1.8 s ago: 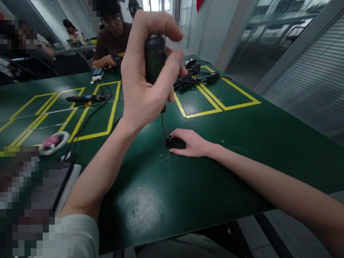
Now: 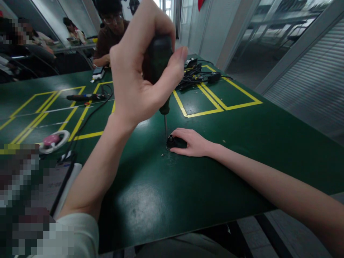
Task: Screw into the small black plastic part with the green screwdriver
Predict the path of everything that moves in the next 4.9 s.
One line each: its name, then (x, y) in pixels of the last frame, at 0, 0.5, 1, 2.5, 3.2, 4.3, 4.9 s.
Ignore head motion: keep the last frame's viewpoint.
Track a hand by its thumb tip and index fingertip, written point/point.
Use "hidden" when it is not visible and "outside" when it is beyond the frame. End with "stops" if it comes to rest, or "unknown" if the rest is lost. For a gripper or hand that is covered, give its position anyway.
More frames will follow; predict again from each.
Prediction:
left hand: (180, 48)/(177, 55) (180, 51)/(170, 58) (177, 40)/(178, 50) (180, 50)/(199, 29) (179, 46)/(173, 43) (165, 40)/(200, 45) (164, 34)/(188, 46)
right hand: (169, 150)/(170, 143) (169, 150)/(171, 143) (169, 149)/(171, 144) (170, 149)/(172, 143) (169, 150)/(172, 143) (171, 144)/(169, 139) (169, 139)/(170, 140)

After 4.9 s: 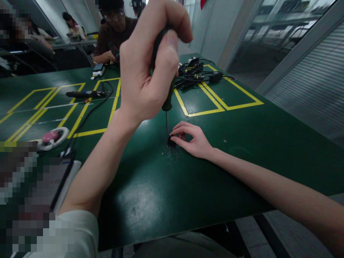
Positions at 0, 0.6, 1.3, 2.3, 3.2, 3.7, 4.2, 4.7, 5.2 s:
left hand: (171, 27)/(195, 42) (173, 30)/(191, 43) (177, 46)/(196, 35) unknown
right hand: (170, 138)/(171, 139) (170, 139)/(176, 141) (171, 146)/(172, 141) (170, 148)/(171, 141) (170, 148)/(172, 142) (170, 149)/(171, 142) (170, 149)/(171, 141) (169, 149)/(170, 142) (174, 150)/(171, 144)

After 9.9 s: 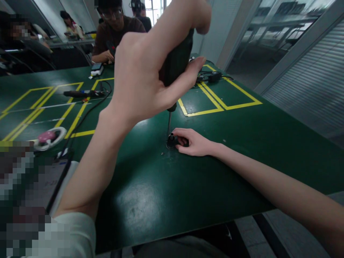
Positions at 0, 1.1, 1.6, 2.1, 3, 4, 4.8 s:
green screwdriver: (174, 92) (173, 91) (172, 92) (171, 91) (170, 93) (168, 88) (171, 91)
left hand: (205, 61)/(200, 36) (201, 67)/(197, 47) (180, 48)/(196, 45) (189, 60)/(202, 36) (194, 66)/(210, 25) (175, 31)/(202, 25) (194, 51)/(196, 35)
right hand: (177, 148)/(172, 144) (169, 150)/(171, 143) stops

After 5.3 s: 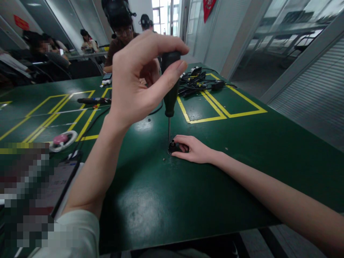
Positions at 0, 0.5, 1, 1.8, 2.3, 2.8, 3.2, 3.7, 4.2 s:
green screwdriver: (170, 101) (160, 104) (162, 102) (166, 103) stops
left hand: (181, 67)/(188, 54) (169, 68)/(165, 76) (167, 58)/(187, 63) (174, 68)/(200, 32) (175, 73)/(204, 37) (177, 76)/(198, 48) (170, 71)/(199, 47) (173, 72)/(193, 46) (168, 69)/(200, 47)

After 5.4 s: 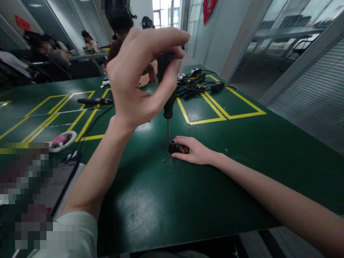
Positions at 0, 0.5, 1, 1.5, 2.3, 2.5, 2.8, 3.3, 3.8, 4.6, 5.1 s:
green screwdriver: (168, 103) (165, 104) (163, 103) (164, 101) stops
left hand: (173, 70)/(192, 44) (182, 67)/(181, 75) (169, 51)/(179, 57) (157, 43)/(182, 76) (145, 32)/(168, 78) (145, 39)/(178, 78) (152, 27)/(171, 81) (152, 13)/(173, 77) (155, 13)/(178, 77) (155, 13)/(161, 86) outside/(168, 84)

